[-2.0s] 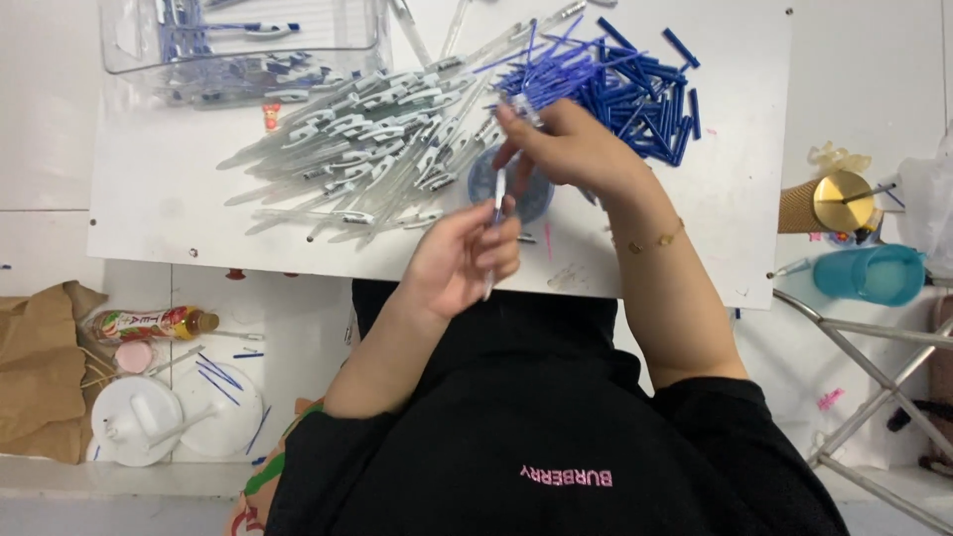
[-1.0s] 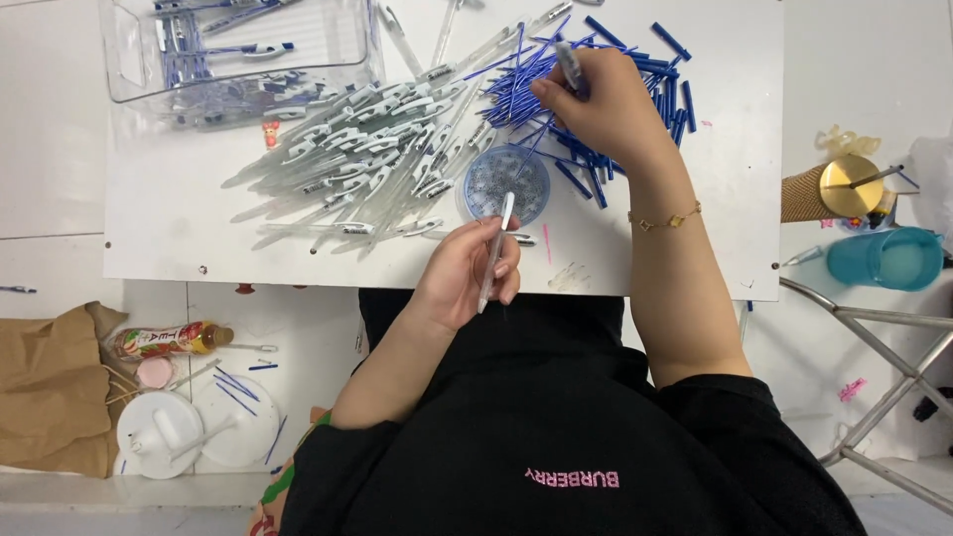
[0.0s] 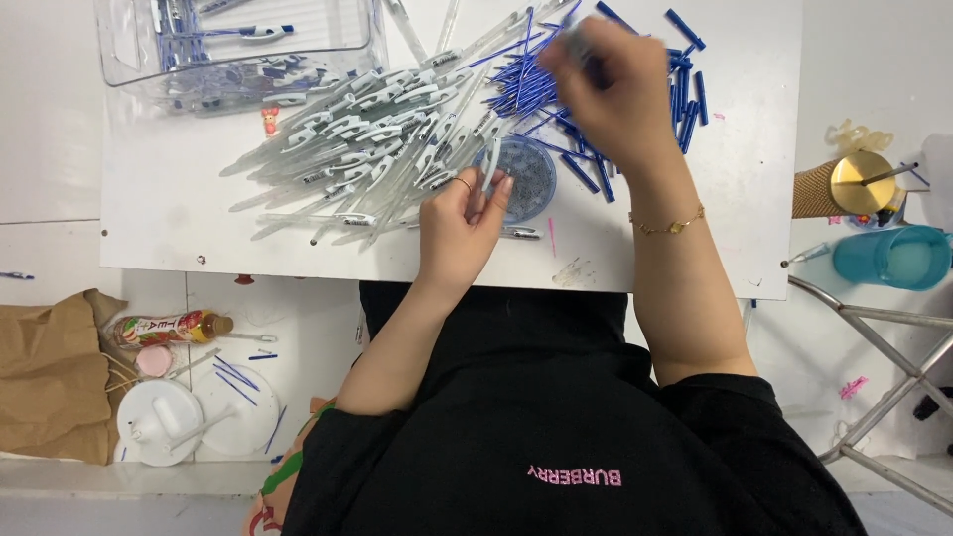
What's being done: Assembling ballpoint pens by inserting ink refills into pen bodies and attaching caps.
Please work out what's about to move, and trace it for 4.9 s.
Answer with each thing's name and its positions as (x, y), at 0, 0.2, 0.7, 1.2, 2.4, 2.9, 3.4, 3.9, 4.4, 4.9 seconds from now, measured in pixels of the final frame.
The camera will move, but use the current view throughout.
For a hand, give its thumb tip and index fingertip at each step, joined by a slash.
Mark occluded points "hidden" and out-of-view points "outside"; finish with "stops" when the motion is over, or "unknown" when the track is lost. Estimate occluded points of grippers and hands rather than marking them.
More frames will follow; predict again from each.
clear pen with white clip and blue end: (584, 57) (626, 24) (610, 22) (610, 25) (691, 35) (529, 139) (510, 170) (593, 96) (617, 75) (538, 110)
clear pen barrel with white clip: hidden hidden hidden hidden (423, 167) (431, 159) (416, 153) (477, 192) (484, 200) (458, 208)
dark blue pen end cap: hidden hidden hidden hidden (435, 104) (425, 79) (410, 85) (499, 119) (516, 130) (452, 135)
left hand: (507, 186)/(503, 183) (511, 187)/(480, 164) (335, 136)/(331, 105) (232, 7)/outside (378, 137)/(441, 141) (417, 141)/(456, 129) (411, 150)/(443, 158) (476, 181)/(506, 182) (482, 183)/(508, 186) (450, 178)/(458, 178)
right hand: (546, 61)/(543, 62) (585, 6)/(589, 22) (591, 6)/(595, 9) (590, 3)/(598, 28) outside (493, 147)/(503, 136) (470, 170)/(483, 165) (533, 81)/(532, 102) (583, 42)/(552, 97) (507, 115)/(493, 103)

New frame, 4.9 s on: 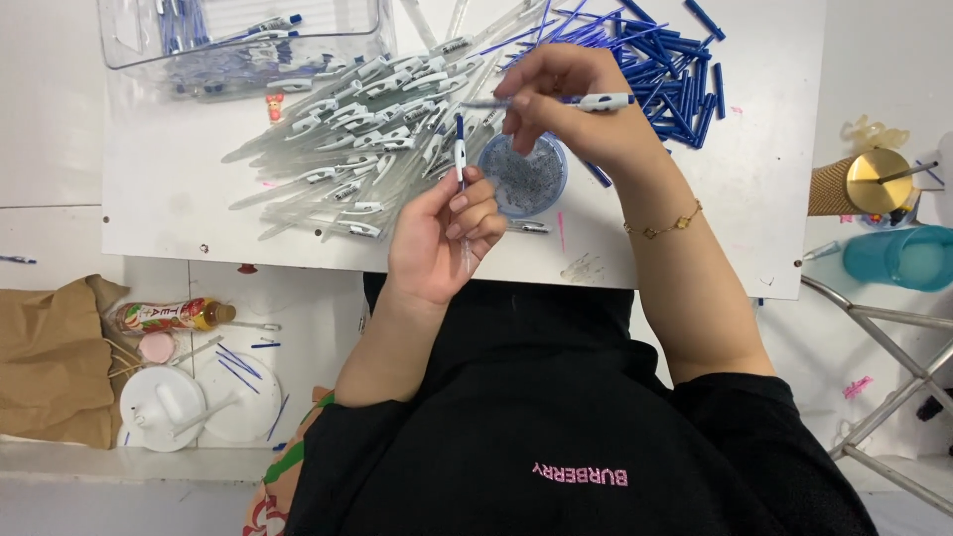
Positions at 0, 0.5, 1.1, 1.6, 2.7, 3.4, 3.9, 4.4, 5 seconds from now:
clear pen with white clip and blue end: (548, 103) (541, 129) (507, 195) (575, 109) (551, 103) (581, 85) (630, 29) (598, 52) (558, 81)
clear pen barrel with white clip: (463, 201) (459, 199) (439, 176) (498, 187) (505, 220) (514, 238) (518, 242) hidden hidden
thin blue ink refill: hidden hidden hidden hidden (534, 80) (549, 115) hidden hidden hidden
dark blue pen end cap: (459, 127) (447, 110) (423, 92) (512, 112) hidden hidden hidden hidden hidden
left hand: (455, 170)/(464, 171) (448, 164)/(460, 175) (427, 159)/(448, 174) (488, 175)/(510, 194) (504, 178)/(522, 190) (507, 207)/(519, 210) (512, 207)/(533, 210) (354, 151)/(353, 127) (315, 129)/(311, 92)
right hand: (516, 107)/(502, 95) (510, 137)/(504, 134) (470, 173)/(473, 173) (512, 101)/(500, 105) (512, 112)/(532, 166) (540, 102)/(541, 113) (585, 14)/(590, 63) (575, 48)/(596, 74) (577, 82)/(570, 63)

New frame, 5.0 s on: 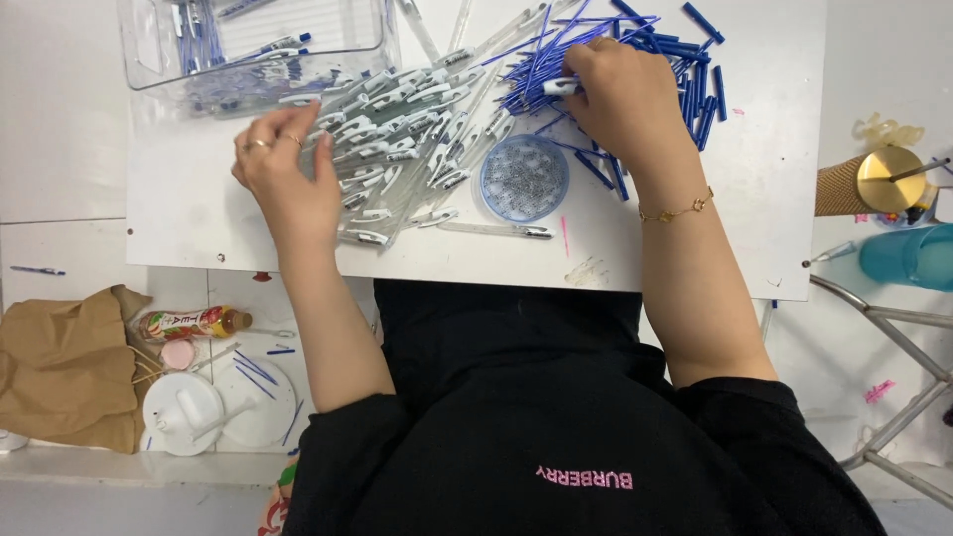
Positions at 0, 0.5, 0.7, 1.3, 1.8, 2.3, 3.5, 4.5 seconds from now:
clear pen with white clip and blue end: (561, 86) (584, 62) (656, 17) (685, 16) (656, 16) (573, 107) (541, 162) (606, 113)
clear pen barrel with white clip: hidden hidden hidden hidden hidden (437, 142) (447, 172) (538, 214)
dark blue pen end cap: hidden hidden hidden hidden hidden (421, 79) (424, 108) hidden
left hand: (324, 141)/(321, 105) (253, 30)/(268, 16) (265, 35)/(266, 22) outside (320, 42)/(308, 20) (431, 144)/(456, 161) (438, 169)/(463, 177) (535, 202)/(541, 227)
right hand: (580, 87)/(572, 68) (591, 55)/(579, 42) outside/(625, 8) outside/(632, 19) outside/(606, 16) (559, 107)/(550, 97) (507, 171)/(521, 162) (537, 115)/(590, 152)

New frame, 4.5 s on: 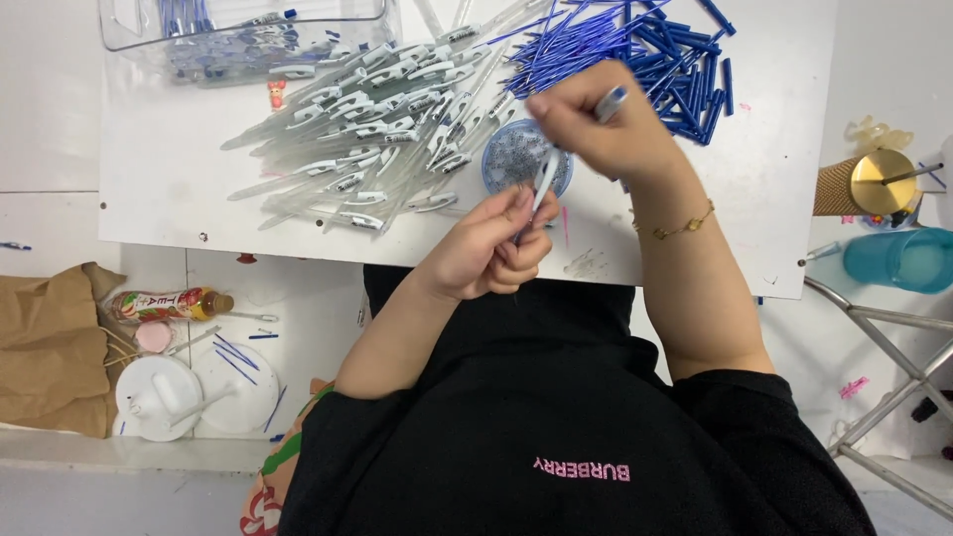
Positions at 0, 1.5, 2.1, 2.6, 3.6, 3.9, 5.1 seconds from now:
clear pen with white clip and blue end: (605, 107) (544, 154) (581, 78) (564, 87) (568, 122) (555, 140) (525, 268)
clear pen barrel with white clip: (532, 208) (451, 165) (507, 186) (505, 203) (472, 219) (469, 209) (476, 188)
dark blue pen end cap: hidden (426, 77) (518, 101) (517, 111) (475, 122) (458, 108) (501, 123)
left hand: (528, 195)/(534, 222) (437, 154)/(464, 185) (498, 173)/(503, 206) (476, 161)/(518, 147) (459, 164)/(478, 179) (449, 158)/(464, 169) (484, 179)/(475, 168)
right hand: (534, 106)/(586, 147) (498, 136)/(505, 137) (507, 107)/(507, 111) (500, 109)/(521, 129) (511, 104)/(505, 142) (502, 123)/(502, 156) (485, 202)/(507, 201)

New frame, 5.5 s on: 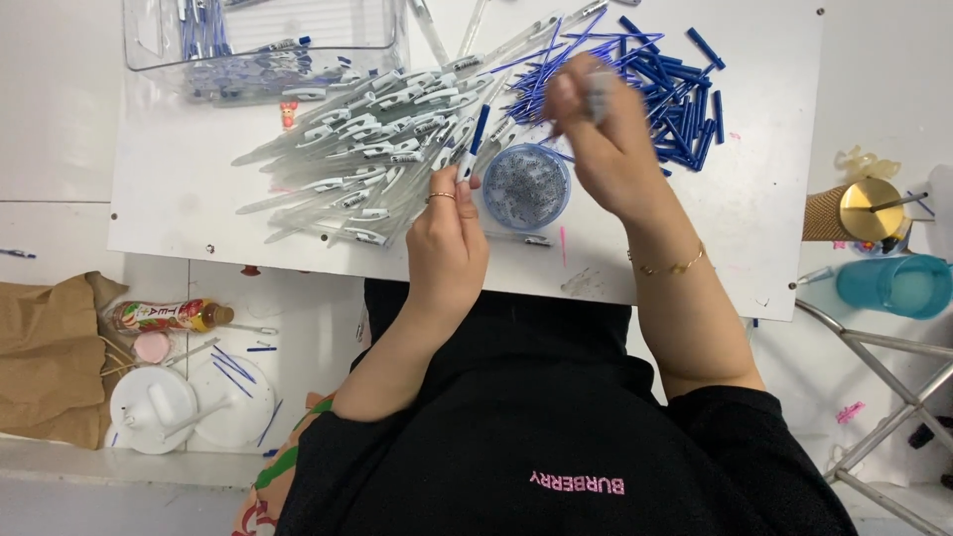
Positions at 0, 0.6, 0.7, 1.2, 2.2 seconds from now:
clear pen with white clip and blue end: (597, 97) (614, 78) (618, 63) (520, 111) (596, 38)
clear pen barrel with white clip: (457, 191) (500, 234) (501, 235) (507, 231) (499, 230)
thin blue ink refill: hidden hidden hidden (528, 78) (560, 88)
left hand: (466, 193)/(461, 169) (505, 207)/(530, 194) (503, 207)/(531, 195) (506, 192)/(523, 190) (503, 199)/(524, 193)
right hand: (561, 91)/(552, 130) (621, 84)/(639, 106) (613, 70)/(641, 106) (506, 143)/(516, 168) (566, 50)/(566, 75)

